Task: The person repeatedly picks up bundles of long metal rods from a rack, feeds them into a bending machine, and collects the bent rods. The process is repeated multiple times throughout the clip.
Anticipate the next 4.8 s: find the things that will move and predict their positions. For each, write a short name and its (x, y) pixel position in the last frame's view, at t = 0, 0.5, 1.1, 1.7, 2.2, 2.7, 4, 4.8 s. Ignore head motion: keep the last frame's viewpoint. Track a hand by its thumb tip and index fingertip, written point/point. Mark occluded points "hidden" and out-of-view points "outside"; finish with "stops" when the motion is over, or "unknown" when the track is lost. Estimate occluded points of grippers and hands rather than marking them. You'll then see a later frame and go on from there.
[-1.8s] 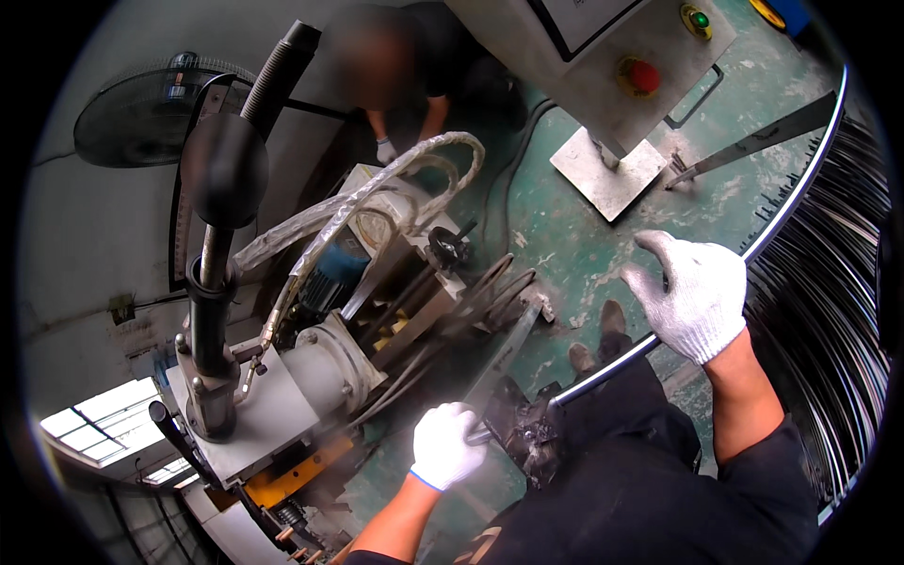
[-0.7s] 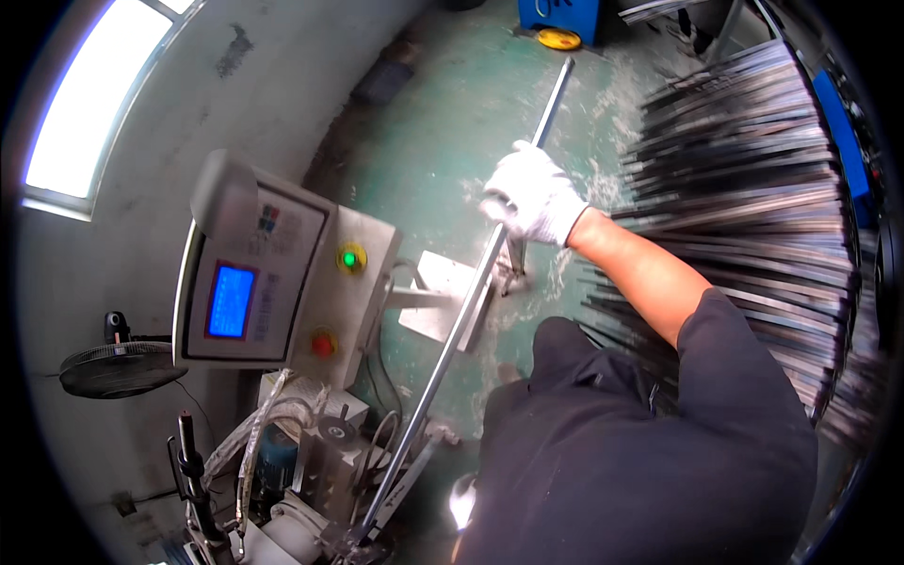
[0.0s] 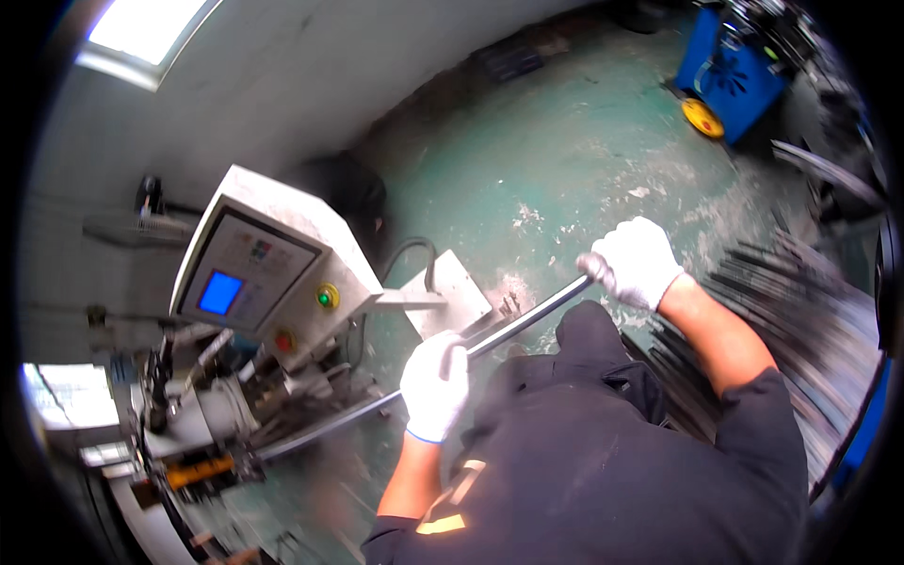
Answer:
long metal guide rod with black clamp: (401, 394) (428, 353) (377, 370) (353, 359) (353, 359) (353, 359) (353, 359) hidden
left hand: (458, 353)/(457, 343) (450, 359)/(448, 362) (471, 370)/(461, 354) (475, 280)/(471, 288) (451, 186)/(452, 191) (354, 188)/(356, 192) (256, 356)/(259, 363) (280, 398)/(284, 406)
right hand: (586, 263)/(611, 271) (606, 285)/(605, 283) (525, 137)/(518, 140) (408, 138)/(381, 153) (371, 139)/(364, 150) (337, 159)/(336, 166) (293, 250)/(292, 249) (301, 290)/(293, 289)

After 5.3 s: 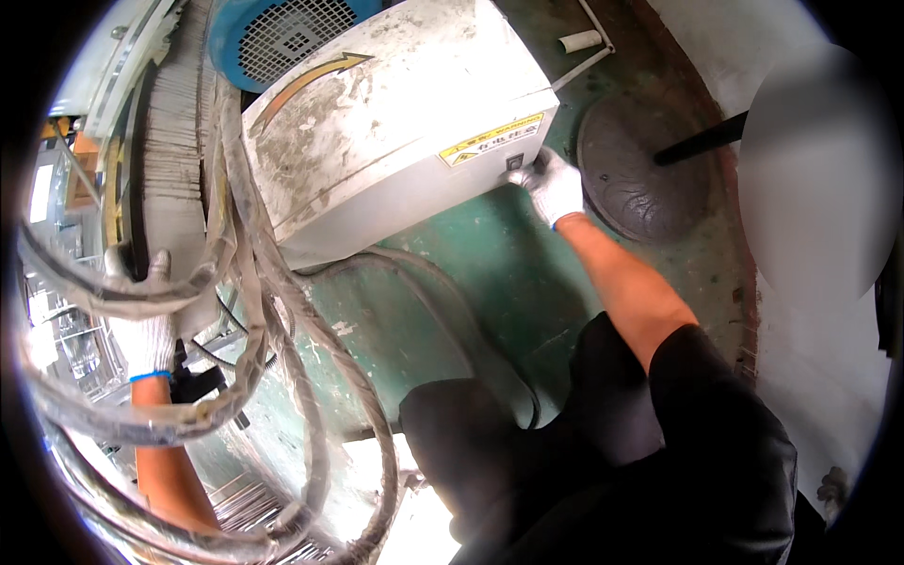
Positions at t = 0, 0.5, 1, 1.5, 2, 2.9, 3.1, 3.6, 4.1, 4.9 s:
white electrical box door with yellow warning label: (420, 194) (420, 194) (413, 190) (414, 196) (414, 195) (431, 283) (438, 308) stops
left hand: (160, 265)/(121, 245) (163, 250)/(129, 240) (162, 247)/(134, 234) (160, 243)/(142, 224) (161, 229)/(134, 210) (159, 225)/(136, 210) (161, 242)/(139, 227) (239, 415)/(241, 398) outside outside
right hand: (512, 172)/(531, 154) (521, 160)/(510, 160) (511, 163)/(507, 172) (511, 168)/(516, 162) (515, 167)/(523, 160) (513, 268)/(498, 281) (506, 270)/(490, 280) (523, 456)/(524, 451) (484, 559)/(493, 543) outside

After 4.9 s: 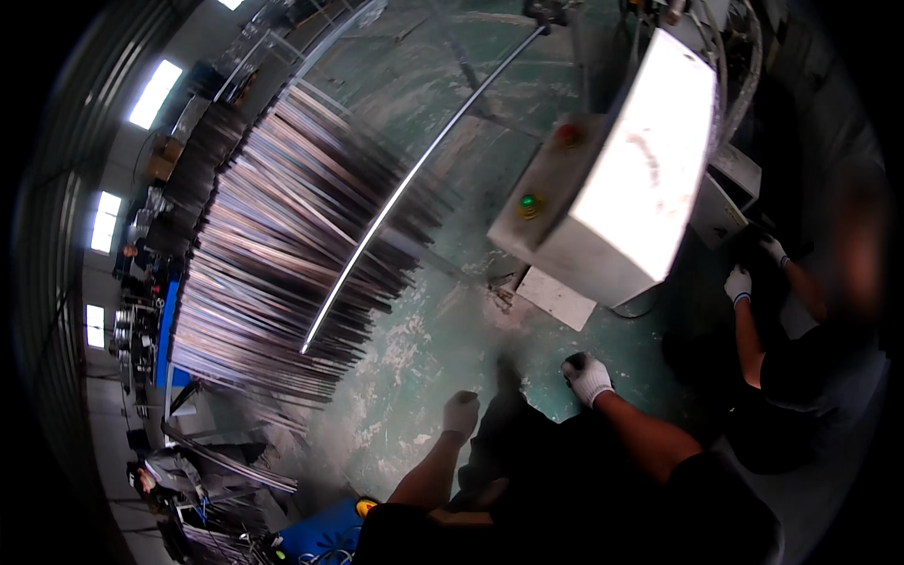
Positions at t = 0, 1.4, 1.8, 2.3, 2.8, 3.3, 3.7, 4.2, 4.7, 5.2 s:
long metal guide rod with black clamp: (403, 189) (425, 217) (430, 210) (449, 168) (480, 151) (521, 112) (533, 125) (573, 87) (583, 95) hidden
left hand: (475, 400)/(474, 396) (351, 279)/(356, 277) (377, 247)/(383, 244) (414, 202)/(420, 200) (424, 169)/(429, 170) (479, 113)/(484, 115) (487, 85)/(490, 85) (533, 40)/(535, 42) (531, 26)/(532, 29) outside
right hand: (565, 366)/(571, 364) (388, 235)/(408, 221) (394, 237)/(414, 220) (385, 249)/(408, 230) (388, 247)/(405, 232) (466, 133)/(479, 141) (493, 137)/(496, 136) (555, 83)/(557, 85) (575, 96)/(579, 101) (582, 66)/(586, 71)

